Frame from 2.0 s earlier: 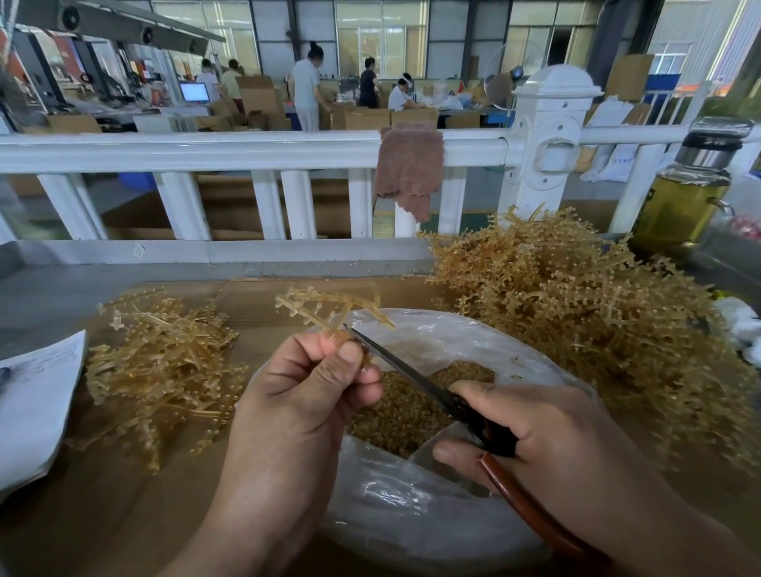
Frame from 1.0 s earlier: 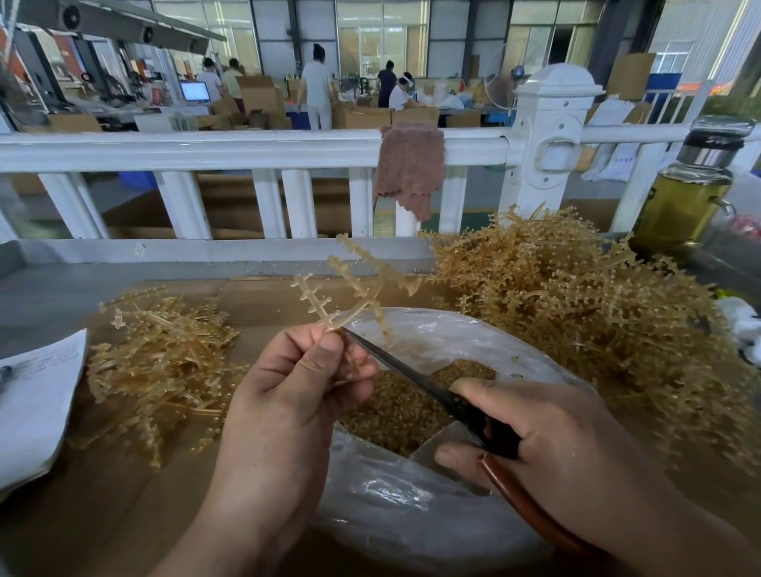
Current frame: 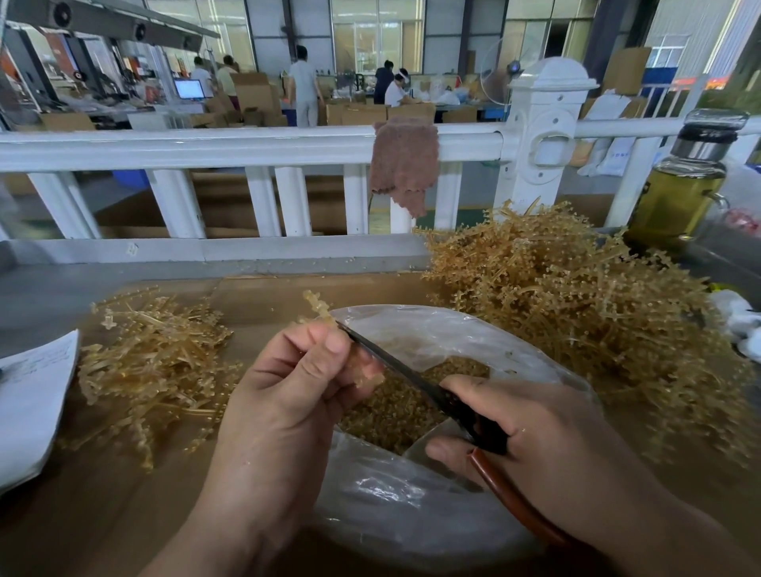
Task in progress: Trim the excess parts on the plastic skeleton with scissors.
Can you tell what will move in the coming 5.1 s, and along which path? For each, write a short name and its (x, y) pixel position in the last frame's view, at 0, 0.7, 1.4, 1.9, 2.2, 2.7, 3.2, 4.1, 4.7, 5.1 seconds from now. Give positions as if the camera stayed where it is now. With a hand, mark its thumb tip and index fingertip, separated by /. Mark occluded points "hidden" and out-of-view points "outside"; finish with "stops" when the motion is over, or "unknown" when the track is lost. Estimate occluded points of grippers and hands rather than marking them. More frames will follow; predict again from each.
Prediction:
amber plastic skeleton: (333, 327) (341, 340) (362, 347) (371, 356) (374, 357) (375, 361) (378, 361) (375, 359) (376, 368) (379, 365)
left hand: (356, 333)/(348, 347) (363, 356)/(336, 355) (372, 361)/(359, 358) (380, 358)/(374, 355) (368, 367)/(372, 352) (380, 374)/(368, 353) (365, 361)/(372, 351) (375, 371)/(367, 359) (345, 350)/(360, 366) (354, 356)/(362, 369)
right hand: (436, 450)/(447, 414) (434, 458)/(434, 390) (439, 448)/(438, 368) (432, 450)/(430, 392) (431, 448)/(429, 395) (430, 444)/(427, 396) (428, 445)/(434, 399) (426, 451)/(422, 388) (421, 455)/(421, 382) (421, 451)/(426, 410)

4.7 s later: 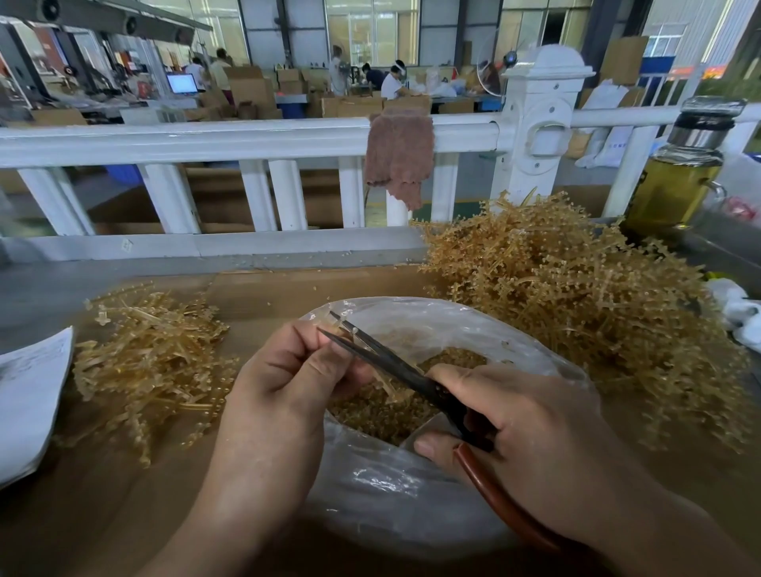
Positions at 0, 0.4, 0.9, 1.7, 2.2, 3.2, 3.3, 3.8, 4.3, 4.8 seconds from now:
amber plastic skeleton: (371, 359) (374, 356) (380, 361) (381, 363) (383, 360) (386, 367) (385, 368) (384, 368) stops
left hand: (340, 342)/(355, 358) (349, 348)/(357, 360) (355, 348)/(365, 356) (355, 349)/(365, 363) (358, 350)/(367, 361) (345, 341)/(361, 358) (340, 345)/(356, 359) (345, 343)/(358, 359) (337, 342)/(360, 360) (337, 337)/(358, 354)
right hand: (417, 445)/(417, 373) (416, 441)/(422, 401) (418, 431)/(428, 409) (422, 430)/(425, 405) (425, 430)/(427, 401) (434, 429)/(446, 411) (431, 430)/(447, 414) (429, 432)/(428, 402) (430, 422)/(440, 417) (427, 422)/(431, 405)

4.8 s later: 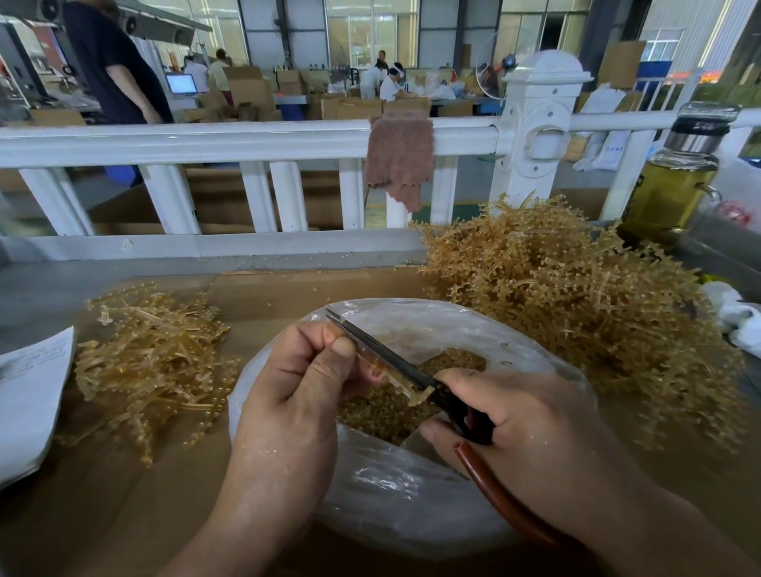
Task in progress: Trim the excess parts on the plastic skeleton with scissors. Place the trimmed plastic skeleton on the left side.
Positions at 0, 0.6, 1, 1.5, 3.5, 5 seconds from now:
scissors with red-brown handles: (459, 410) (457, 412) (456, 414) (460, 410) hidden (484, 420)
right hand: (427, 424)/(431, 408) (422, 430)/(425, 407) (422, 430)/(454, 432) (421, 437)/(430, 411) unknown

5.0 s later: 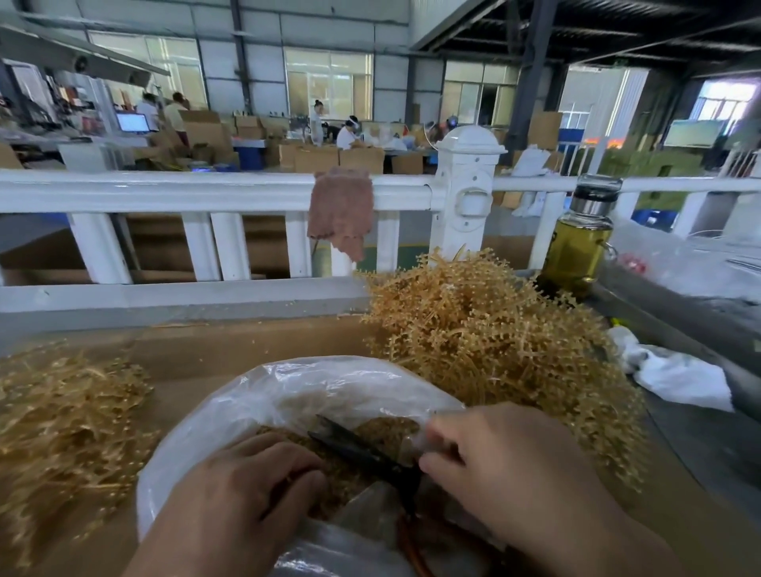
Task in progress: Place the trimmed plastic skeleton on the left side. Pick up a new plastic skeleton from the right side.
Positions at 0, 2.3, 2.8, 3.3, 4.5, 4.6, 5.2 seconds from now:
scissors with red-brown handles: (408, 482) (405, 460) stops
amber plastic skeleton: hidden (462, 228) (448, 172) (316, 251) (291, 512) (293, 501) (290, 468)
right hand: (411, 451)/(421, 429) (488, 191)/(485, 209) (508, 114)/(496, 114) (405, 206)/(381, 205) (326, 512)/(312, 443) (325, 502)/(321, 422) (304, 497)/(326, 426)

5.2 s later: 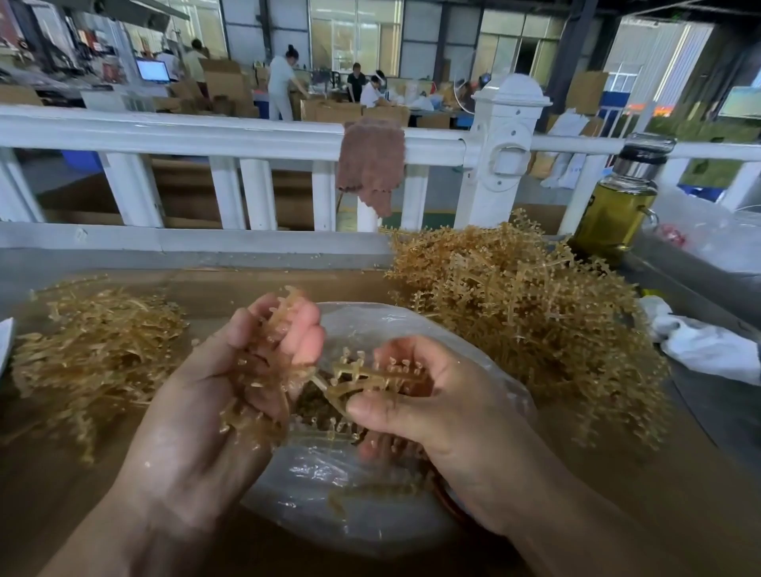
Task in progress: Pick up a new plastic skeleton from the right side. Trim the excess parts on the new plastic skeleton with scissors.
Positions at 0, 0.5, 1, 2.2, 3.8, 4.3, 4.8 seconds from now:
scissors with red-brown handles: (435, 478) (435, 478) (435, 478) (435, 478) (464, 318) (424, 369) (398, 402)
amber plastic skeleton: (327, 390) (408, 398) (413, 407) (412, 388) (300, 320) (296, 328) (336, 332)
left hand: (258, 310)/(289, 297) (376, 424)/(395, 395) (393, 444)/(390, 442) (378, 391)/(382, 403) (278, 315)/(274, 330) (272, 316)/(271, 330) (309, 340)/(299, 344)
right hand: (342, 414)/(360, 357) (426, 316)/(426, 306) (424, 323)/(427, 319) (435, 322)/(436, 311) (470, 334)/(412, 299) unknown

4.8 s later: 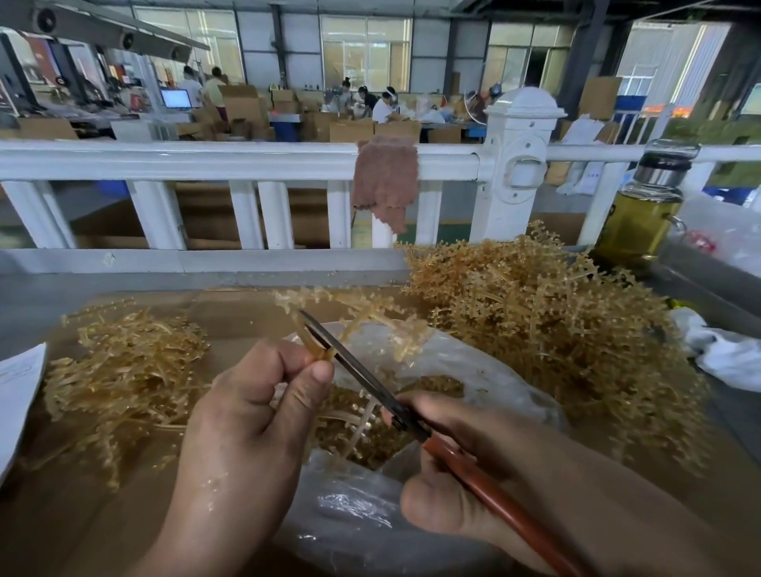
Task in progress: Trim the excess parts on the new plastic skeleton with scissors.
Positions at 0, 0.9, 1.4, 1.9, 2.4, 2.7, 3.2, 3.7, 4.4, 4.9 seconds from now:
scissors with red-brown handles: (416, 428) (419, 446) (418, 445) (415, 444) (460, 364) (443, 374) (444, 376) (428, 381) (462, 348) (471, 343)
amber plastic skeleton: (352, 360) (372, 376) (372, 376) (365, 392) (311, 384) (336, 398) (355, 424) (359, 417) (356, 380) (363, 378)
left hand: (325, 369)/(315, 373) (340, 385)/(322, 406) (341, 390)/(325, 407) (343, 387)/(322, 404) (245, 336)/(259, 355) (271, 347)/(291, 361) (315, 368)/(331, 360) (350, 366)/(347, 371) (302, 328)/(336, 340) (302, 324)/(319, 330)
right hand: (394, 532)/(376, 454) (392, 470)/(392, 447) (408, 477)/(400, 459) (414, 478)/(401, 469) (435, 389)/(412, 352) (415, 393)/(398, 364) (411, 391)/(416, 365) (399, 397)/(403, 347) (424, 377)/(435, 320) (425, 370)/(437, 309)

